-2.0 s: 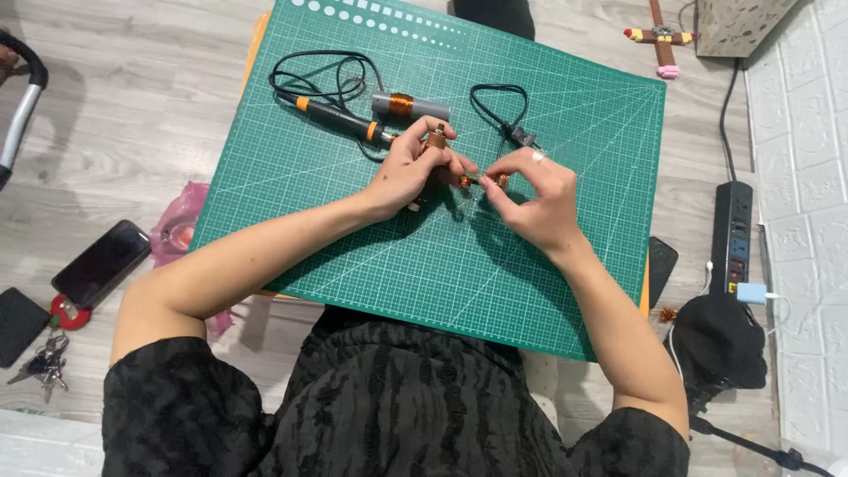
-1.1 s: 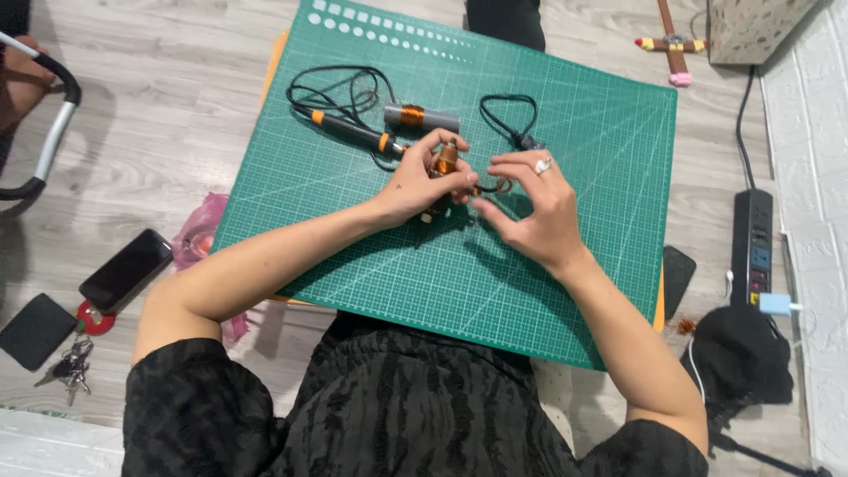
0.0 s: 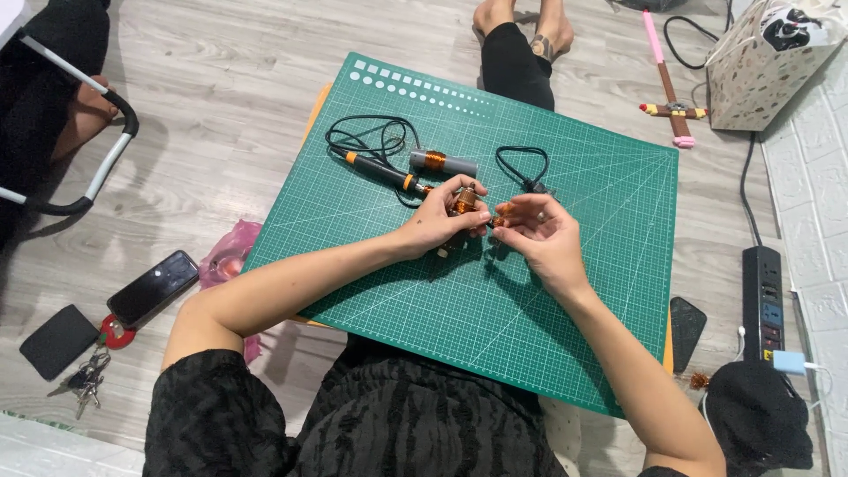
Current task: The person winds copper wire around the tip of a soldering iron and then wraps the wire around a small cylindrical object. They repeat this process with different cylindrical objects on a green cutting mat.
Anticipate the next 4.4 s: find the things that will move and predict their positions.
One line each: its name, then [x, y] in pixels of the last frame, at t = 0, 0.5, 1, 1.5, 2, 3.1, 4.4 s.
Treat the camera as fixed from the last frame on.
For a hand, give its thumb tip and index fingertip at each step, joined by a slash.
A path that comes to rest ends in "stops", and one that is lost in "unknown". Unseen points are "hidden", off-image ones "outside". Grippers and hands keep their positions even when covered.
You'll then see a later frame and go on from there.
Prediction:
brown-handled pointed tool: [454, 223] [453, 223] [447, 225] [446, 225] [447, 224] [447, 218] [421, 188]
thin coiled copper wire: [500, 217] [495, 211] [508, 222] [505, 232] [529, 197] [542, 201] [533, 214]
left hand: [486, 216]/[485, 193] [486, 216]/[482, 194] [481, 211]/[473, 192] [479, 206]/[471, 188] [481, 210]/[472, 192] [480, 201]/[471, 185] [456, 164]/[449, 152]
right hand: [489, 234]/[510, 197] [498, 223]/[513, 213] [511, 222]/[516, 204] [509, 233]/[523, 214] [529, 206]/[537, 206] [567, 191]/[582, 187] [562, 226]/[557, 213]

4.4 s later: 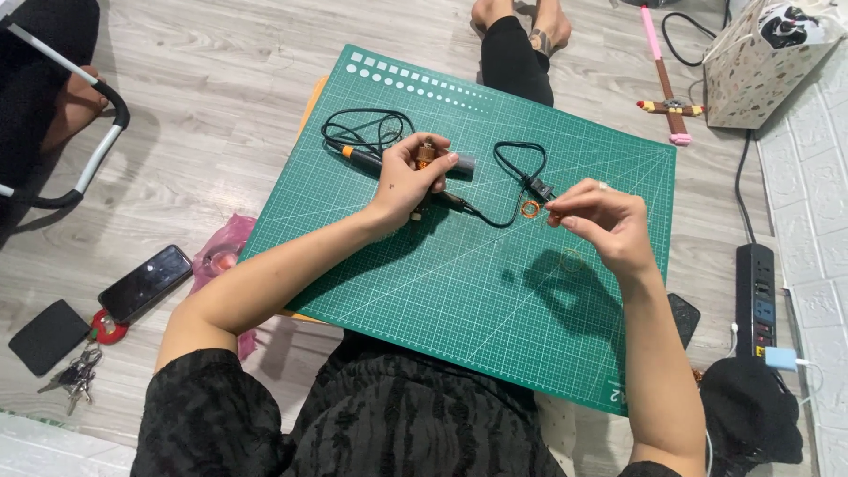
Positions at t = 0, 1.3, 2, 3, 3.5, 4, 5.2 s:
brown-handled pointed tool: [420, 182] [415, 176] [418, 181] [415, 175] [420, 177] [404, 169] [287, 107]
thin coiled copper wire: [533, 208] [506, 228] [542, 218] [585, 175] [596, 162] [626, 151] [635, 181]
left hand: [455, 157]/[448, 145] [444, 144]/[437, 135] [448, 157]/[441, 149] [446, 153]/[437, 147] [453, 160]/[441, 151] [429, 138]/[420, 135] [293, 59]/[284, 59]
right hand: [562, 220]/[557, 207] [526, 236]/[524, 217] [522, 219]/[530, 205] [577, 197]/[594, 152] [593, 193]/[631, 147] [660, 184]/[720, 153] [734, 174]/[752, 156]

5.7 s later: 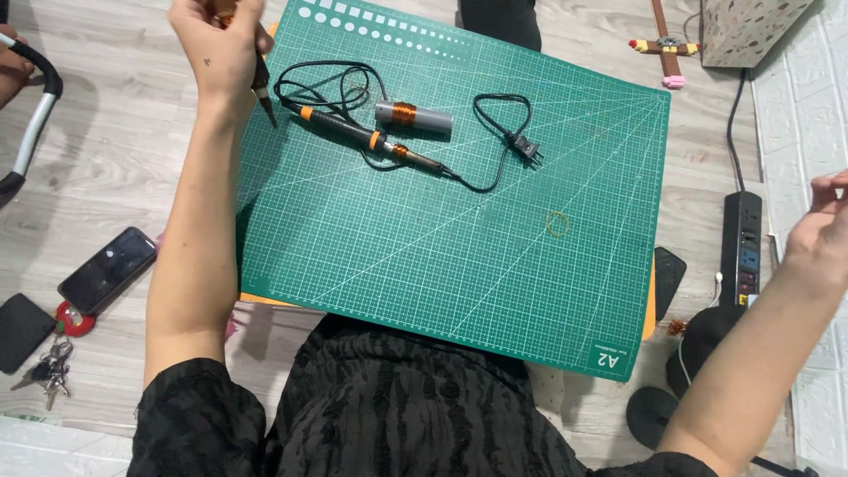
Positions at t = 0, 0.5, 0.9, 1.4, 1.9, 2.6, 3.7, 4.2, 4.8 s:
brown-handled pointed tool: [246, 50] [420, 164] [391, 181] stops
thin coiled copper wire: [607, 134] [612, 261] [609, 134] [555, 125] [523, 124] [519, 163] [519, 162] [503, 168] [518, 181]
left hand: outside/[248, 4] [431, 177]/[441, 168] [441, 191]/[449, 182] [481, 212]/[504, 181] [477, 188]/[497, 154] [470, 194]/[496, 141] [467, 175]/[478, 153] [474, 184]/[481, 147] [475, 195]/[482, 163]
right hand: outside [774, 89]/[791, 38] outside [616, 20]/[617, 17] [579, 93]/[585, 93] [504, 172]/[497, 161] [539, 148]/[539, 153] [537, 170]/[513, 151] [493, 189]/[490, 183]

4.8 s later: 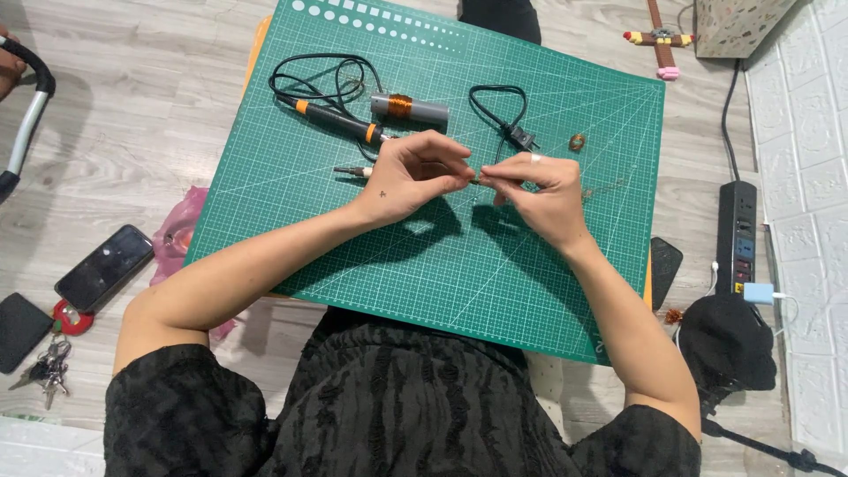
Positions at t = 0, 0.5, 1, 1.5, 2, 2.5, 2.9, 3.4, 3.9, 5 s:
thin coiled copper wire: [510, 171] [523, 173] [520, 170] [513, 172] [511, 176] [509, 166] [508, 171] [506, 169] [506, 165] [548, 158]
left hand: [467, 185]/[473, 153] [448, 174]/[486, 181] [462, 187]/[479, 164] [459, 190]/[475, 178] [445, 178]/[475, 208] [450, 187]/[473, 177] [467, 182]/[477, 163] [457, 170]/[476, 172] [456, 172]/[470, 157] [446, 144]/[453, 152]
right hand: [485, 179]/[482, 173] [483, 191]/[483, 187] [493, 166]/[493, 173] [488, 176]/[486, 175] [489, 197]/[487, 184] [499, 164]/[497, 159] [486, 181]/[479, 185] [500, 173]/[487, 181] [510, 163]/[501, 174] [555, 144]/[570, 98]

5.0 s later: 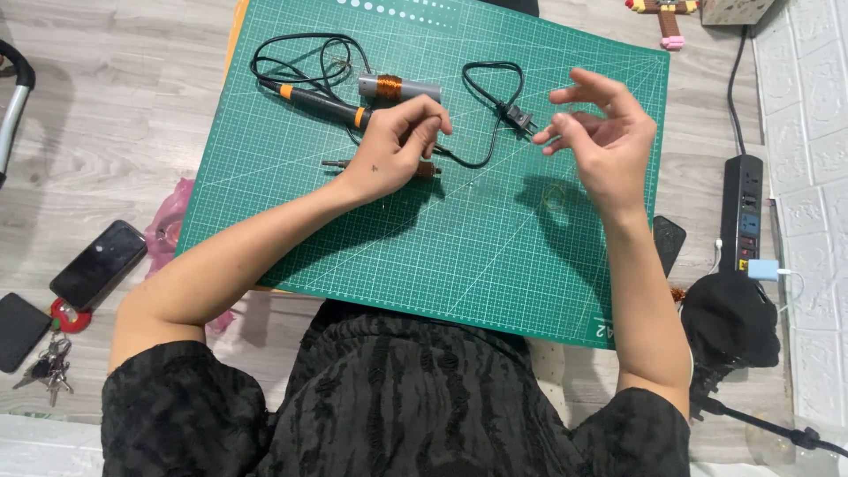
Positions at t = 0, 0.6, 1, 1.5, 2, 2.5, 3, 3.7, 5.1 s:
thin coiled copper wire: [550, 138] [548, 123] [473, 144] [471, 150] [465, 150] [467, 144] [467, 144] [470, 159] [497, 127]
left hand: [441, 125]/[449, 134] [451, 136]/[463, 113] [461, 156]/[472, 148] [460, 161]/[476, 115] [459, 166]/[460, 90] [455, 156]/[392, 42] [459, 157]/[468, 132] [458, 160]/[475, 131] [452, 149]/[472, 149]
right hand: [557, 122]/[573, 72] [537, 133]/[579, 59] [475, 172]/[503, 97] [475, 166]/[477, 149] [488, 166]/[480, 160] [488, 159]/[487, 155] [484, 158]/[481, 159] [475, 172]/[473, 172] [504, 150]/[510, 140]

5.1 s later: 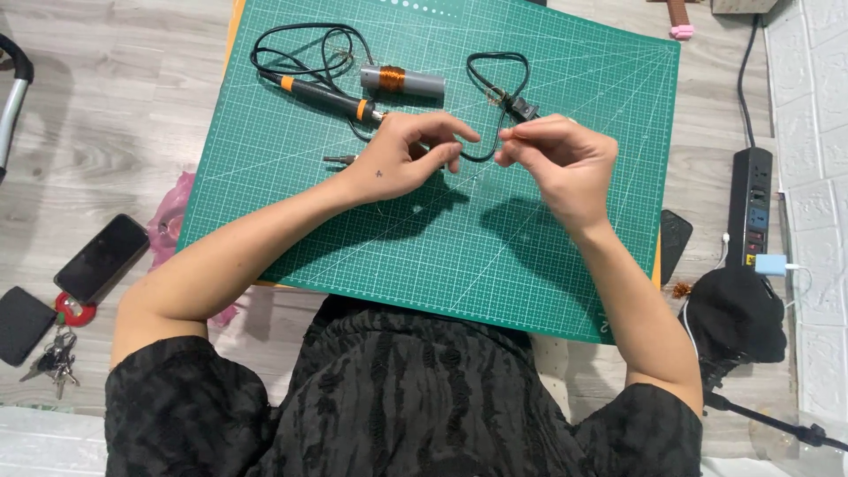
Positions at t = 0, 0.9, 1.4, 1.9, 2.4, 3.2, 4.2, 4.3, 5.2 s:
thin coiled copper wire: [501, 119] [527, 98] [477, 133] [473, 131] [474, 143] [472, 133] [482, 128] [479, 134] [470, 134]
left hand: [455, 142]/[475, 141] [456, 140]/[470, 144] [464, 151]/[471, 146] [459, 152]/[465, 150] [464, 163]/[468, 147] [461, 145]/[469, 145] [467, 157]/[461, 147] stops
right hand: [508, 143]/[514, 132] [539, 122]/[542, 109] [481, 154]/[489, 143] [476, 161]/[488, 139] [477, 156]/[490, 130] [484, 159]/[495, 113] [485, 153]/[501, 121] [480, 156]/[496, 126] [469, 167]/[484, 131]

